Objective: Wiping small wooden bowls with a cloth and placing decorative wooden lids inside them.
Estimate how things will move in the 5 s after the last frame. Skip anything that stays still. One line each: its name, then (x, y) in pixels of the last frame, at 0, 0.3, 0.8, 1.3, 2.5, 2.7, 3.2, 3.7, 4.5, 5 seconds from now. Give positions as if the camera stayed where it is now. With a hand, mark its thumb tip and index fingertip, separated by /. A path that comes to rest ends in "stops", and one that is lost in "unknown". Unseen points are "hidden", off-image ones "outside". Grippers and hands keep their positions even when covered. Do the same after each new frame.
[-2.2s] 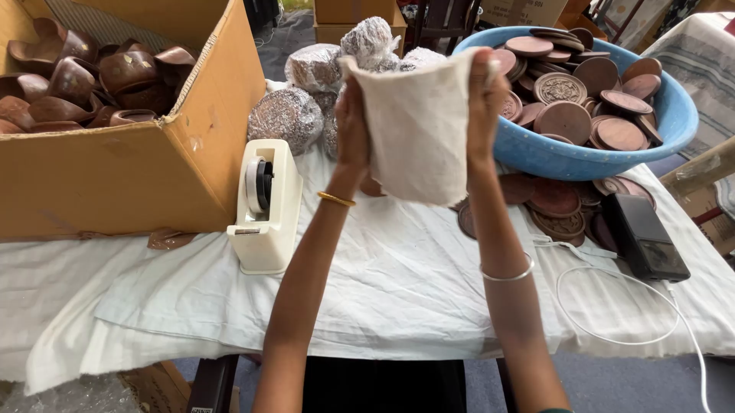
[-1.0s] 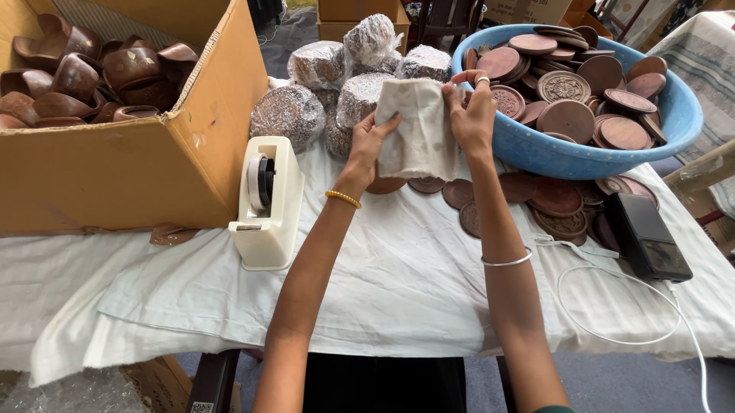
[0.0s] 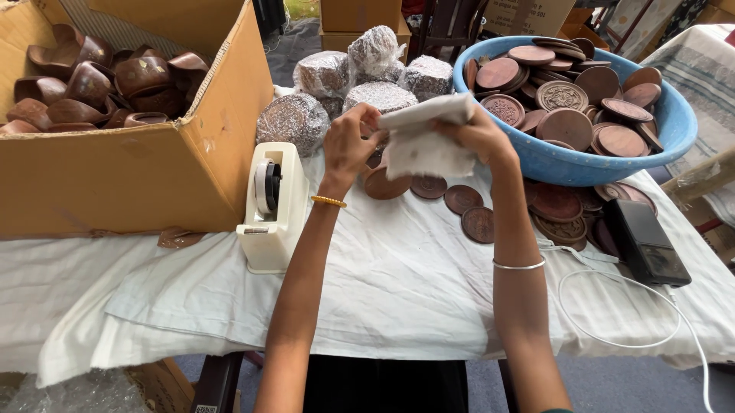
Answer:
white wiping cloth: (425, 135) (483, 90) (376, 151) (405, 151) (411, 155) (377, 160) (411, 158) (401, 149) (412, 157) (397, 144)
small wooden bowl: (386, 180) (390, 169) (388, 168) (385, 166) (395, 175) (394, 174) (393, 171) (387, 167) (393, 169) (380, 161)
left hand: (390, 135)/(379, 119) (404, 188)/(381, 148) (386, 179)/(383, 169) (400, 177)/(398, 170) (395, 173)/(394, 164) (389, 179)/(387, 166) (400, 176)/(402, 158) (400, 178)/(399, 167) (393, 175)/(401, 161) (400, 180)/(403, 163)
right hand: (440, 130)/(436, 111) (504, 85)/(518, 70) (381, 188)/(371, 152) (416, 141)/(401, 143) (411, 152)/(407, 147) (377, 187)/(380, 148) (422, 151)/(406, 156) (412, 153)/(405, 140) (428, 147)/(399, 155) (394, 165)/(411, 123)

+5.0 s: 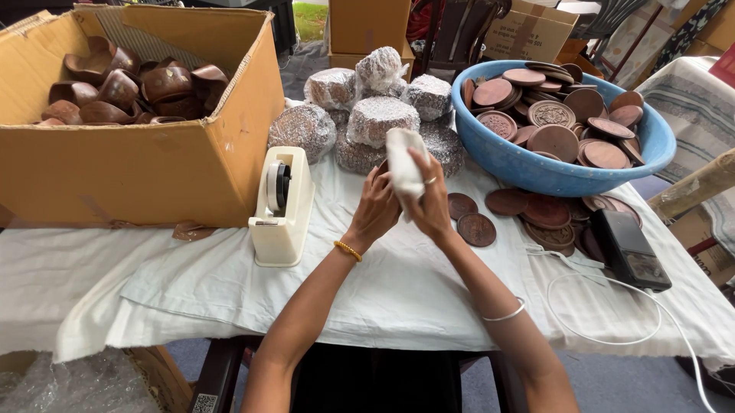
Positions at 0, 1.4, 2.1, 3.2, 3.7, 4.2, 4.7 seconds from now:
white wiping cloth: (403, 164) (433, 166) (421, 170) (427, 161) (411, 178) (426, 171) (393, 185)
small wooden bowl: (387, 179) (416, 187) (400, 184) (422, 188) (397, 194) (413, 186) (381, 191)
left hand: (405, 198)/(408, 182) (422, 223)/(420, 208) (405, 207)/(415, 204) (419, 216)/(413, 177) (404, 202)/(400, 183) (411, 209)/(413, 199) (400, 198)/(397, 187)
right hand: (400, 183)/(417, 144) (444, 168)/(412, 175) (422, 177)/(417, 168) (443, 165)/(407, 168) (413, 178)/(422, 169) (431, 164)/(415, 174) (397, 185)/(404, 164)

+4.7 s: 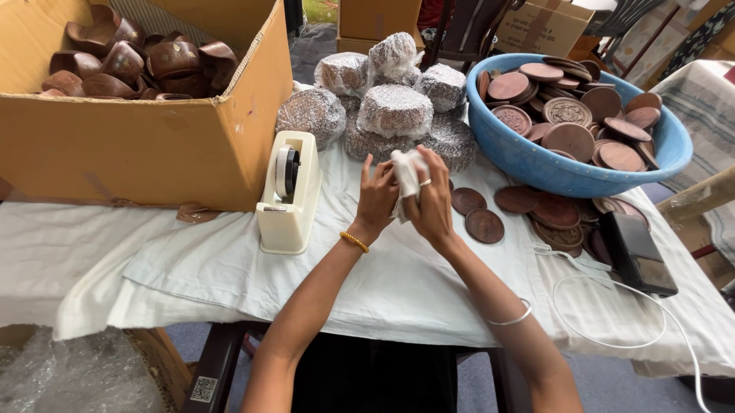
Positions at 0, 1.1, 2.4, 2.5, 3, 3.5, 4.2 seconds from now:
white wiping cloth: (404, 176) (441, 153) (430, 163) (431, 157) (421, 164) (428, 165) (390, 162)
small wooden bowl: (390, 181) (426, 178) (415, 170) (415, 175) (405, 166) (420, 178) (376, 174)
left hand: (408, 189)/(407, 177) (421, 196)/(423, 194) (401, 193)/(409, 180) (411, 193)/(410, 190) (404, 194)/(400, 187) (416, 190)/(414, 176) (367, 152)/(384, 142)
right hand: (409, 176)/(416, 155) (453, 154)/(424, 158) (422, 173)/(420, 168) (438, 165)/(421, 169) (418, 172)/(412, 172) (441, 162)/(414, 163) (385, 196)/(397, 150)

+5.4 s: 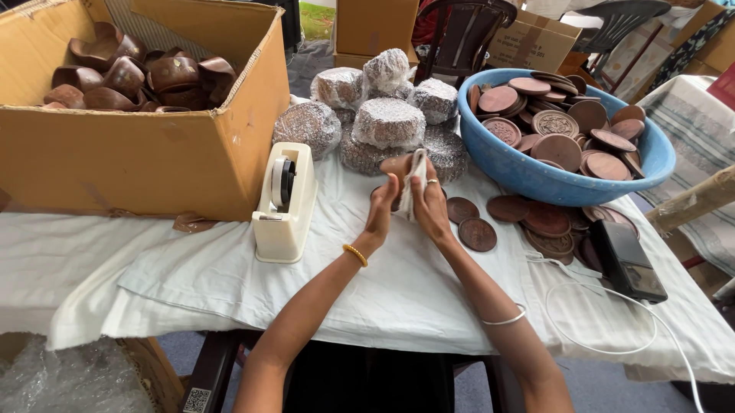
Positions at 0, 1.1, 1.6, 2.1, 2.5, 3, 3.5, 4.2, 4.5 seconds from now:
white wiping cloth: (413, 179) (392, 185) (394, 182) (415, 186) (415, 184) (412, 183) (408, 184) (413, 181) (397, 177)
small wooden bowl: (397, 176) (383, 176) (382, 174) (397, 189) (396, 187) (394, 186) (393, 185) (399, 178) (391, 162)
left hand: (392, 179)/(410, 179) (363, 166)/(394, 158) (363, 163)/(397, 157) (384, 177)/(389, 199) (383, 175)/(403, 191) (382, 174)/(404, 188) (381, 174)/(401, 190) (382, 173)/(413, 184) (363, 164)/(400, 161)
right hand: (416, 176)/(425, 154) (391, 190)/(404, 159) (385, 198)/(398, 161) (419, 175)/(430, 150) (417, 176)/(431, 151) (413, 179)/(429, 152) (409, 180)/(425, 154) (412, 179)/(420, 146) (394, 185)/(416, 150)

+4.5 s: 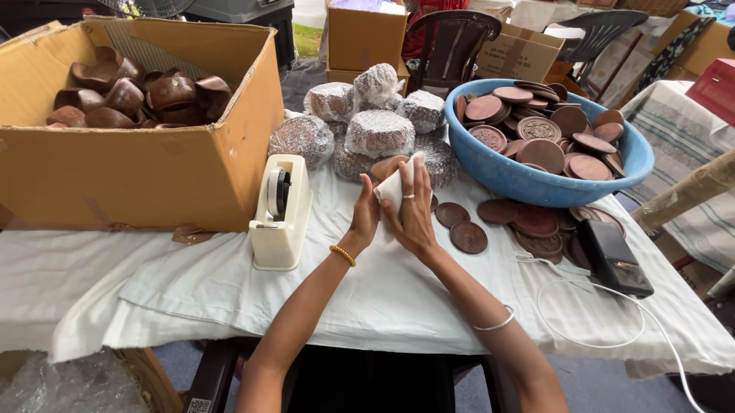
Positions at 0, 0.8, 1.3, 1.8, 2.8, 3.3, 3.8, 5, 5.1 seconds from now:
white wiping cloth: (393, 187) (420, 191) (414, 193) (411, 195) (403, 196) (413, 205) (402, 193) (415, 209) (405, 217)
small wooden bowl: (387, 172) (403, 187) (398, 188) (396, 190) (392, 187) (403, 201) (389, 215) (399, 224) (396, 231)
left hand: (360, 175)/(396, 172) (385, 184)/(409, 201) (382, 182)/(404, 201) (379, 184)/(408, 189) (378, 183)/(405, 184) (405, 203)/(398, 220) (401, 215)/(399, 211) (424, 241)/(417, 239) (421, 251)/(412, 249)
right hand: (390, 195)/(411, 161) (428, 177)/(428, 162) (420, 182)/(428, 168) (415, 184)/(423, 168) (404, 192)/(422, 160) (422, 177)/(415, 175) (375, 212)/(377, 191) (422, 193)/(426, 191) (412, 204)/(410, 196)

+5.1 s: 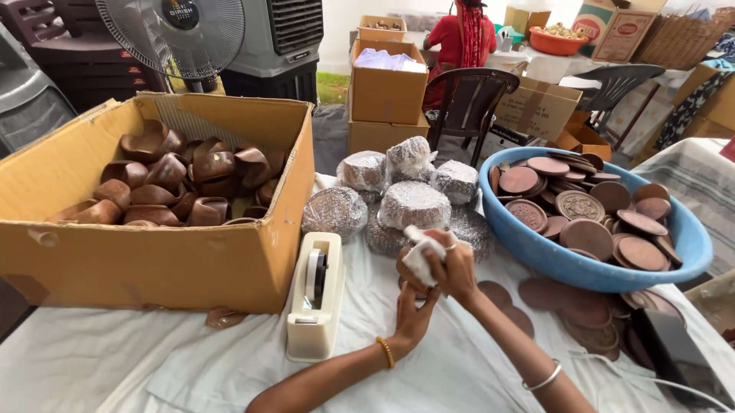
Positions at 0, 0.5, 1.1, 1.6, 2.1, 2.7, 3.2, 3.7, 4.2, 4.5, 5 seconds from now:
white wiping cloth: (423, 255) (417, 268) (444, 215) (417, 234) (400, 241) (418, 234) (428, 236) (418, 235) (414, 234) (439, 230) (418, 235)
small wooden bowl: (413, 268) (400, 269) (426, 216) hidden hidden (407, 240) (408, 238) (402, 237) (393, 232) (418, 239) (403, 228)
left hand: (439, 289)/(429, 286) (419, 297)/(410, 289) (436, 243)/(428, 235) (407, 266)/(388, 230) (405, 261)/(405, 249) (405, 256)/(413, 236) (414, 258)/(417, 251) (413, 257)/(415, 254) (402, 256)/(403, 249) (423, 261)/(431, 251) (400, 245)/(404, 247)
right hand: (430, 243)/(428, 233) (425, 257)/(415, 247) (454, 199)/(442, 200) (382, 278)/(381, 240) (390, 282)/(385, 238) (425, 232)/(425, 213) (443, 222)/(424, 215) (423, 228)/(421, 216) (407, 244)/(415, 223) (453, 220)/(428, 226) (418, 235)/(432, 208)

